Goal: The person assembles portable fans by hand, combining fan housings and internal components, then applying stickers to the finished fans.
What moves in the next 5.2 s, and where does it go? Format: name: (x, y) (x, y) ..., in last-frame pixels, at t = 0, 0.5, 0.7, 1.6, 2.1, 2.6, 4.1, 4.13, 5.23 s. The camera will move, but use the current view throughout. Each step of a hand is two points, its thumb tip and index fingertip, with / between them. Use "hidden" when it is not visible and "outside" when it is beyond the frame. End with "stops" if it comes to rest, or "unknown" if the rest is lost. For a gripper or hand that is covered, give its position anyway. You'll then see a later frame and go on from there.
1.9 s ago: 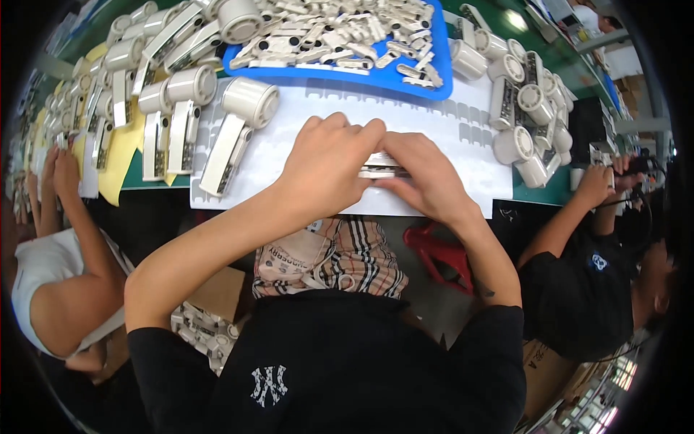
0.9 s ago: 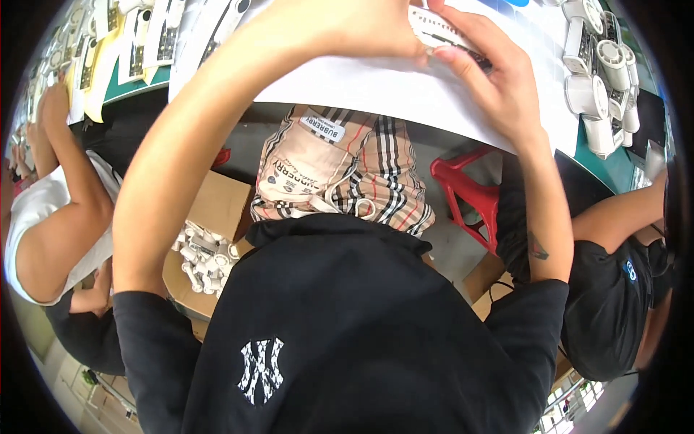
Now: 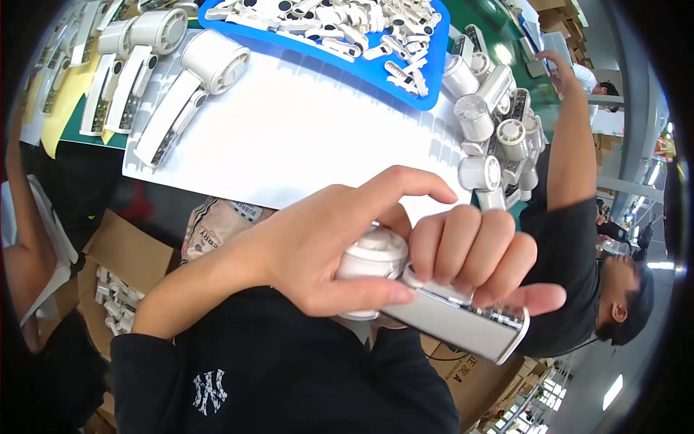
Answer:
white handheld fan: (423, 298) (431, 319) (432, 326) (421, 280) (348, 154) (349, 153) (361, 134) (349, 126) (361, 159)
left hand: (394, 290)/(450, 188) (387, 297)/(462, 201) (386, 300)/(462, 201) (383, 282)/(443, 181) (337, 165)/(365, 137) (333, 168)/(367, 133) (354, 179)/(376, 117) (346, 166)/(366, 100) (390, 186)/(386, 157)
right hand: (568, 298)/(490, 306) (568, 348)/(490, 340) (570, 336)/(489, 341) (568, 317)/(480, 280) (358, 176)/(367, 133) (359, 180)/(378, 134) (457, 142)/(459, 125) (456, 147)/(460, 130) (453, 176)/(471, 155)

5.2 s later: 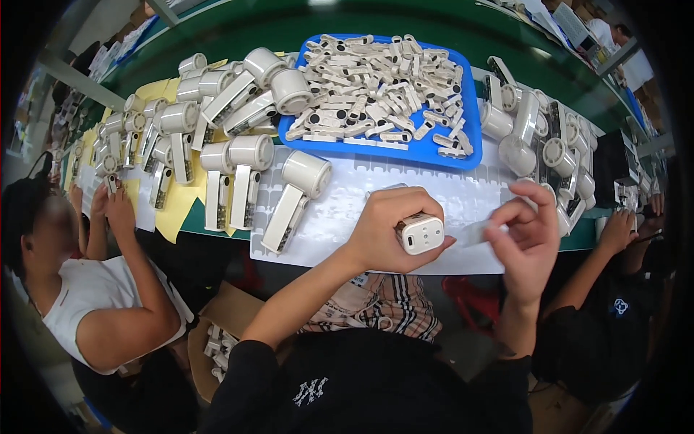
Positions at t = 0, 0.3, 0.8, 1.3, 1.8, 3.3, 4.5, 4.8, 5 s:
white handheld fan: (419, 231) (420, 232) (418, 232) (419, 231) (419, 232) (420, 226) (405, 207) (406, 204) (350, 200)
white handheld fan: (294, 199) (294, 199) (294, 199) (294, 199) (294, 199) (294, 199) (305, 187) (200, 178) (165, 195)
gray sticker: (473, 232) (429, 239) (428, 238) (427, 236) (427, 236) (430, 230) hidden hidden hidden
left hand: (443, 244)/(434, 226) (442, 247)/(438, 221) (443, 246)/(437, 220) (444, 243)/(436, 219) (444, 245)/(436, 219) (433, 241)/(435, 222) (319, 218)/(298, 168) (222, 213)/(183, 172) (180, 218)/(153, 192)
right hand: (486, 224)/(497, 202) (439, 243)/(467, 188) (434, 242)/(459, 191) (435, 240)/(458, 191) (436, 243)/(456, 193) (454, 204)/(438, 190) (434, 241)/(435, 212) (438, 238)/(436, 212) (376, 260)/(364, 227)

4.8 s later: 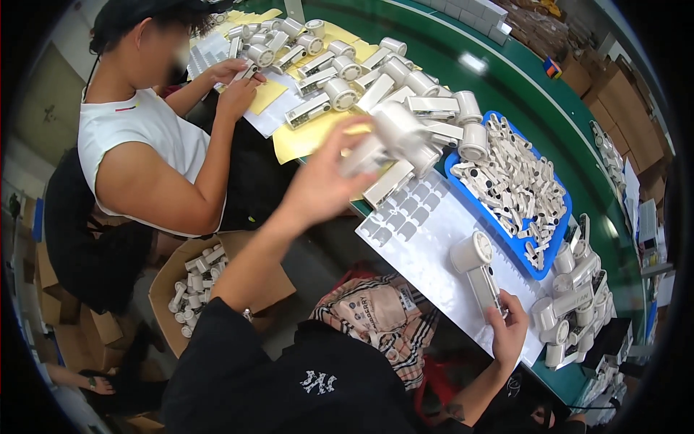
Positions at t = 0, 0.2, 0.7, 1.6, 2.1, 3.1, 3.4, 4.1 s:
white handheld fan: (480, 273) (463, 244) (316, 160) (341, 139) stops
white handheld fan: (382, 141) (313, 122) (317, 122) (316, 123) (311, 120) (311, 120) (311, 120) hidden
white handheld fan: hidden hidden hidden hidden hidden (547, 318) (505, 272) (492, 250)
left hand: (372, 180)/(366, 124) (306, 150)/(303, 110) (312, 145)/(312, 124) (303, 150)/(299, 135) (297, 184)/(298, 169) (456, 310)/(479, 269) (475, 287)/(503, 243) (487, 257)/(485, 221)
right hand: (488, 311)/(496, 292) (457, 297)/(455, 269) (297, 195)/(308, 184) (312, 166)/(314, 156) (315, 232)/(325, 200) (560, 326)/(577, 315) (541, 276)/(544, 270) (532, 243)/(535, 232)

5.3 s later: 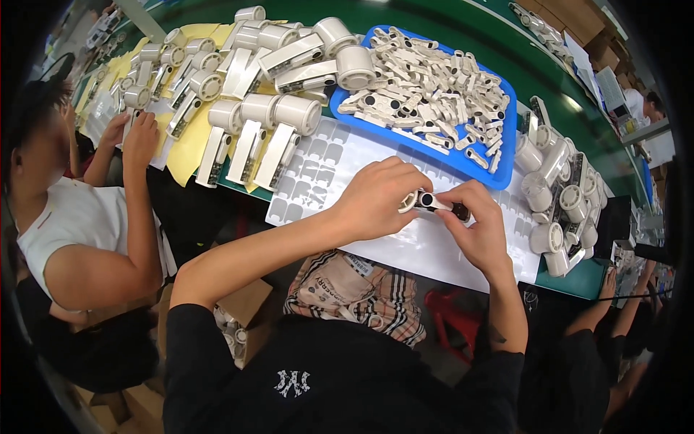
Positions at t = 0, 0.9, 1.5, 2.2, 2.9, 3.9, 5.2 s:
white handheld fan: (428, 203) (413, 201) (420, 199) (415, 204) (424, 218) (421, 226) hidden
white cover plate with black circle: (436, 203) (418, 202) (430, 200) (420, 204) hidden hidden hidden
left hand: (413, 212)/(425, 191) (400, 214)/(416, 193) (406, 208)/(423, 186) (402, 210)/(420, 194) (417, 228)/(422, 207) (429, 237)/(438, 218) unknown
right hand: (441, 213)/(440, 198) (420, 218)/(435, 208) (436, 214)/(437, 198) (433, 215)/(432, 198) (423, 237)/(431, 199) (526, 229)/(527, 222) (440, 251)/(467, 194)

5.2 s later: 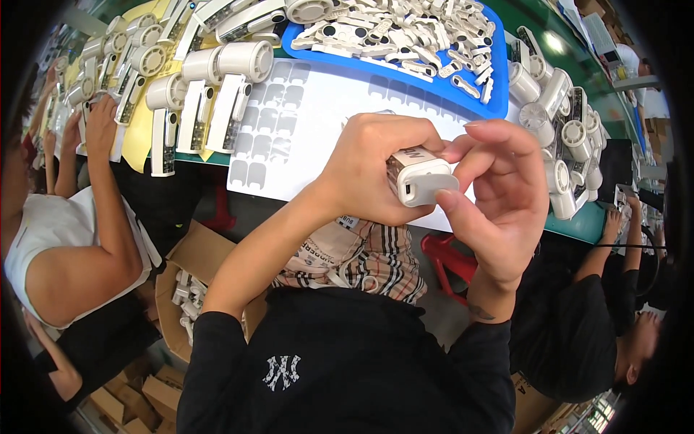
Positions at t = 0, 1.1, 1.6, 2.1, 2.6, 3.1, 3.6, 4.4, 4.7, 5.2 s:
white handheld fan: hidden (418, 174) (414, 171) (411, 163) (124, 136) (137, 110) stops
white handheld fan: hidden hidden hidden hidden hidden hidden (558, 90) (451, 208) (388, 188) (415, 149)
white cover plate with black circle: hidden hidden hidden (408, 174) (148, 133) hidden hidden hidden hidden hidden
right hand: (439, 199)/(467, 120) (437, 194)/(465, 123) (442, 179)/(440, 136) (521, 217)/(469, 180) (349, 205)/(317, 172) (498, 211)/(498, 180) (568, 109)/(555, 78) (479, 232)/(462, 208) (467, 135)/(461, 126) (459, 97)/(460, 85)

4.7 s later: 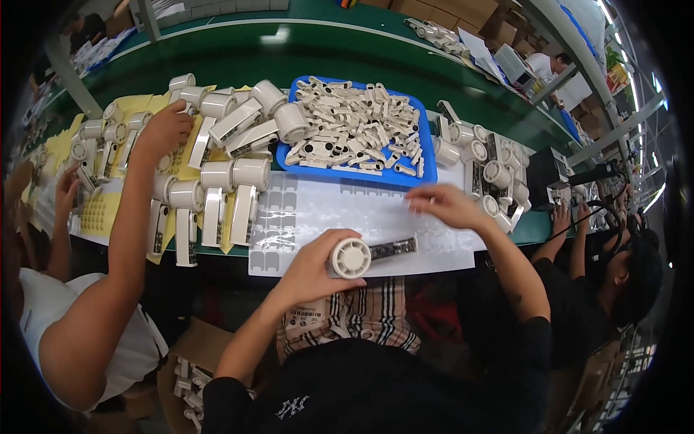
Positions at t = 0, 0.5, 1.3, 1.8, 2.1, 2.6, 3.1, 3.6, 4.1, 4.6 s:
white handheld fan: (369, 254) (380, 224) (379, 218) (380, 219) (380, 237) (379, 226) (342, 214) (378, 220) (389, 228) (394, 238)
white cover plate with black circle: hidden (396, 166) (386, 216) (387, 215) (383, 243) hidden hidden hidden hidden hidden
gray sticker: hidden hidden hidden hidden hidden hidden hidden hidden (449, 194) (409, 239)
left hand: (363, 285)/(357, 239) (368, 251)/(366, 203) (374, 228)/(378, 209) (373, 231)/(381, 212) (374, 247)/(378, 230) (375, 236)/(383, 209) (358, 220)/(336, 181) (396, 221)/(393, 203) (408, 232)/(397, 222) (408, 248)/(407, 227)
right hand: (413, 205)/(407, 200) (402, 180)/(401, 170) (396, 225)/(391, 212) (398, 220)/(393, 208) (388, 250)/(384, 216) (385, 242)/(387, 212) (438, 197)/(434, 188) (440, 197)/(436, 188) (457, 194)/(459, 189) (415, 240)/(422, 200)

